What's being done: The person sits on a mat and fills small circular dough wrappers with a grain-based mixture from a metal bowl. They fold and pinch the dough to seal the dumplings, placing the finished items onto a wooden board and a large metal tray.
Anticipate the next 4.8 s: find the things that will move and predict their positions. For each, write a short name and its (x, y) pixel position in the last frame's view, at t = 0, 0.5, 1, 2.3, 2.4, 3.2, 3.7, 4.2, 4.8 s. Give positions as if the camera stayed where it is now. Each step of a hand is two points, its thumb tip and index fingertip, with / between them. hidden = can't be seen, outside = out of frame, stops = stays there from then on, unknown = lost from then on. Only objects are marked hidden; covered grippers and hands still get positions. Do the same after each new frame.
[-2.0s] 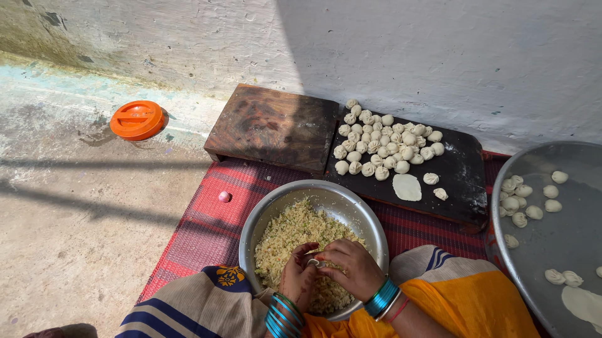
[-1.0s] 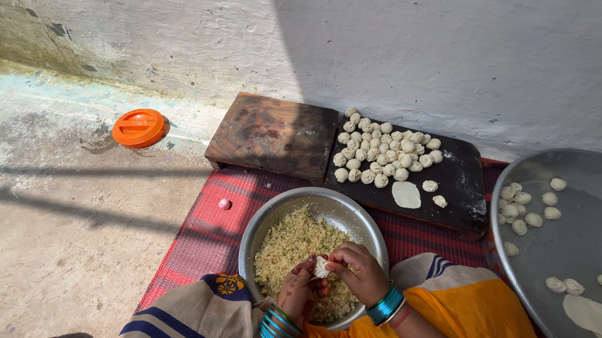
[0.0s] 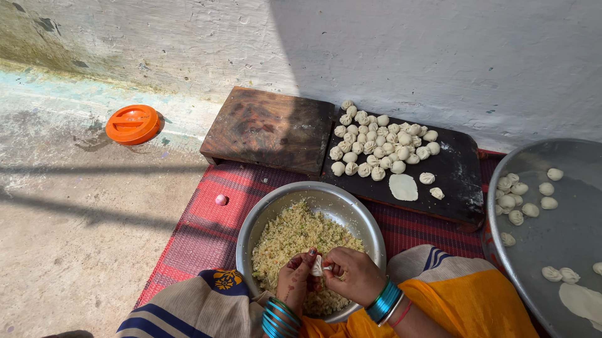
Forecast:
pleated white dumpling: (318, 267) (463, 185) (442, 177) (534, 178) (542, 194) (551, 261) stops
pleated white dumpling: (427, 177) (427, 177) (427, 177) (514, 182) (513, 187) (500, 227) stops
white dough wrapper for a dumpling: (404, 187) (404, 187) (404, 187) (404, 187) (404, 187) (393, 190) (297, 264) (298, 258) (306, 262)
left hand: (311, 251)/(319, 257) (302, 252)/(314, 252) (306, 251)/(315, 252) (306, 252)/(314, 251) (306, 251)/(315, 252) (301, 251)/(310, 248) (283, 252)/(290, 239) (297, 267)/(293, 244) (291, 255)/(302, 251)
right hand: (326, 270)/(329, 266) (467, 187)/(471, 191) (450, 182)/(450, 180) (522, 173)/(531, 173) (525, 180)/(547, 183) (392, 188)/(399, 182) (322, 231)/(320, 223) (327, 267)/(321, 252) (330, 245)/(325, 233)

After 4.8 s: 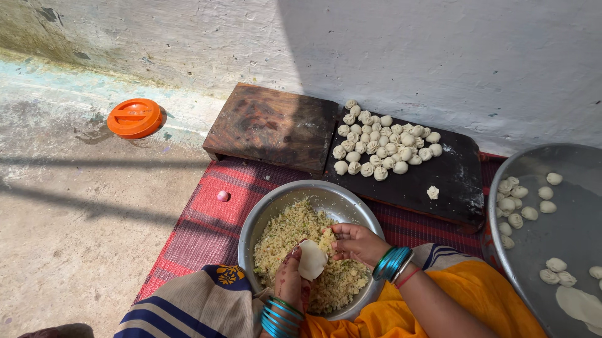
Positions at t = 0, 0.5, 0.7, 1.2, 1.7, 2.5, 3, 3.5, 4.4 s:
left hand: (296, 251)/(307, 248) (303, 253)/(313, 242) (303, 252)/(312, 246) (305, 256)/(312, 248) (303, 257)/(309, 246) (295, 256)/(305, 248) (307, 256)/(315, 248) (308, 254)/(311, 241) (314, 259)/(317, 249)
right hand: (335, 242)/(330, 230) (318, 260)/(313, 254) (332, 243)/(326, 239) (319, 268)/(319, 252) (349, 233)/(345, 233) (345, 250)/(345, 245) (325, 258)/(319, 247) (348, 242)/(345, 239) (330, 256)/(326, 247)

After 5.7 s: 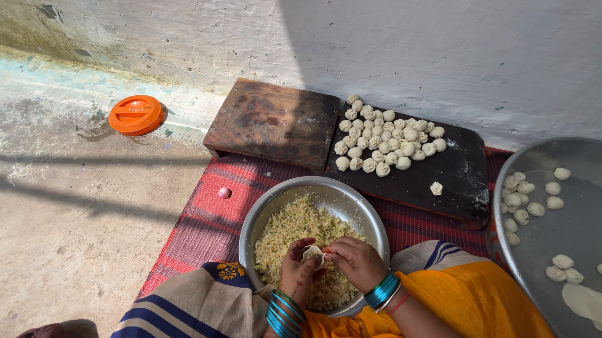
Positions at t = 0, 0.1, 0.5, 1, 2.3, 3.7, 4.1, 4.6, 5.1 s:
white dough wrapper for a dumpling: (314, 256) (314, 254) (313, 255) (316, 258) (320, 247) (320, 255) (409, 200) outside hidden
left hand: (317, 257)/(313, 241) (307, 254)/(305, 241) (310, 253)/(306, 237) (308, 254)/(308, 239) (306, 250)/(315, 240) (313, 244)/(317, 245) (305, 240)/(318, 244) (309, 240)/(322, 242) (315, 236)/(326, 239)
right hand: (327, 257)/(327, 252) (327, 256)/(329, 250) (334, 260)/(327, 252) (325, 260)/(328, 253) (326, 252)/(332, 247) (328, 254)/(327, 246) (416, 207)/(422, 209) (455, 180)/(458, 173) (429, 192)/(427, 184)

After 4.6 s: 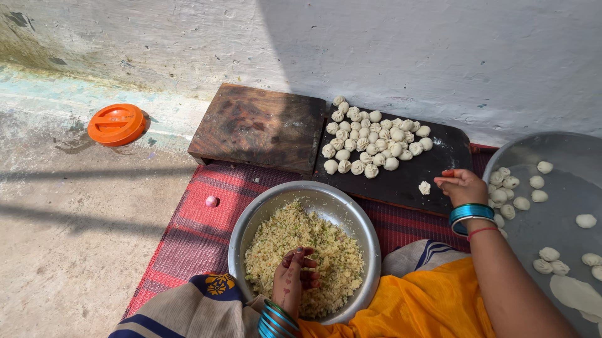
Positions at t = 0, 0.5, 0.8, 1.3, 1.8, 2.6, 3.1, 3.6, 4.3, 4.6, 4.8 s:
stack of round dough wrappers: (576, 294) (576, 294) (576, 294) (576, 294) (576, 294) (576, 294) (579, 293) (497, 247) (395, 189) stops
white dough wrapper for a dumpling: hidden hidden hidden hidden hidden hidden hidden hidden hidden (397, 190) (324, 230)
right hand: (442, 182)/(444, 175) (417, 195)/(414, 186) (379, 204)/(387, 207) (577, 236)/(579, 235) (543, 276)/(548, 276) (547, 283)/(556, 284) (552, 273)/(563, 274) unknown

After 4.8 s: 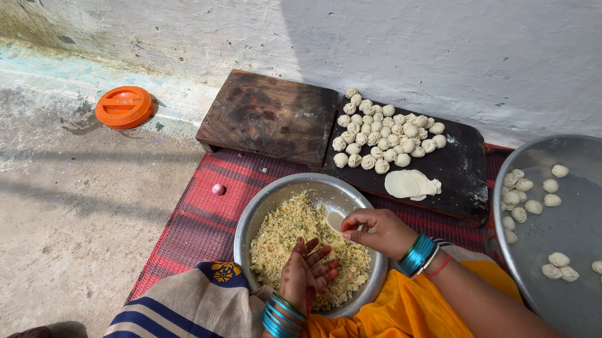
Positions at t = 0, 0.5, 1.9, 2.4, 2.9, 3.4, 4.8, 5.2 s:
white dough wrapper for a dumpling: (336, 222) (296, 255) (307, 256) (307, 258) (310, 258) (310, 259) (316, 263) (317, 264)
left hand: (298, 243)/(316, 240) (286, 245)/(294, 243) (296, 251)/(306, 242) (289, 251)/(304, 240) (304, 255)/(312, 243) (311, 257)/(316, 246) (313, 258)/(313, 245) (312, 262)/(312, 244)
right hand: (353, 227)/(351, 222) (332, 266)/(329, 257) (328, 242)/(329, 237) (341, 252)/(341, 249) (327, 254)/(334, 249) (330, 258)/(328, 254) (327, 267)/(326, 259) (327, 269)/(327, 260)

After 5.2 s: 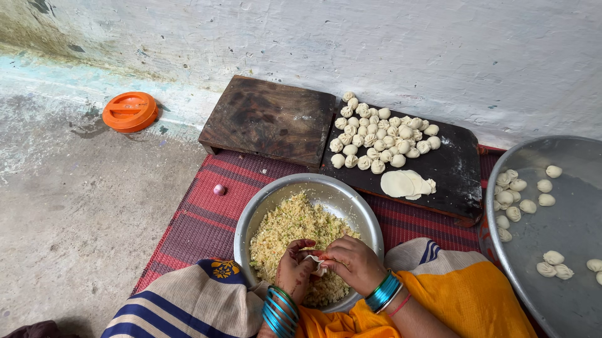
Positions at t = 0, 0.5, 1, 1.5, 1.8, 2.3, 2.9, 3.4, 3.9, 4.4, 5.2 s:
white dough wrapper for a dumpling: (315, 262) (316, 263) (316, 262) (316, 256) (316, 256) (319, 253) (442, 189) (572, 249) stops
white dough wrapper for a dumpling: (396, 184) (396, 184) (396, 184) (396, 184) (396, 184) (396, 184) (396, 184) (396, 184) (396, 184) (394, 183) (304, 245)
left hand: (310, 260)/(310, 243) (305, 255)/(304, 241) (311, 258)/(312, 244) (300, 253)/(314, 248) (300, 253)/(315, 246) (305, 248)/(316, 245) (308, 246)/(311, 243) (308, 244)/(315, 242) (305, 239)/(308, 235) (316, 240)/(317, 235) (303, 245)/(304, 240)
right hand: (324, 264)/(324, 257) (328, 263)/(325, 257) (323, 261)/(325, 255) (322, 259)/(325, 251) (323, 258)/(327, 252) (325, 259)/(320, 241) (444, 197)/(445, 196) (439, 183)/(443, 183) (435, 181)/(437, 178) (397, 178)/(400, 174) (325, 243)/(322, 240)

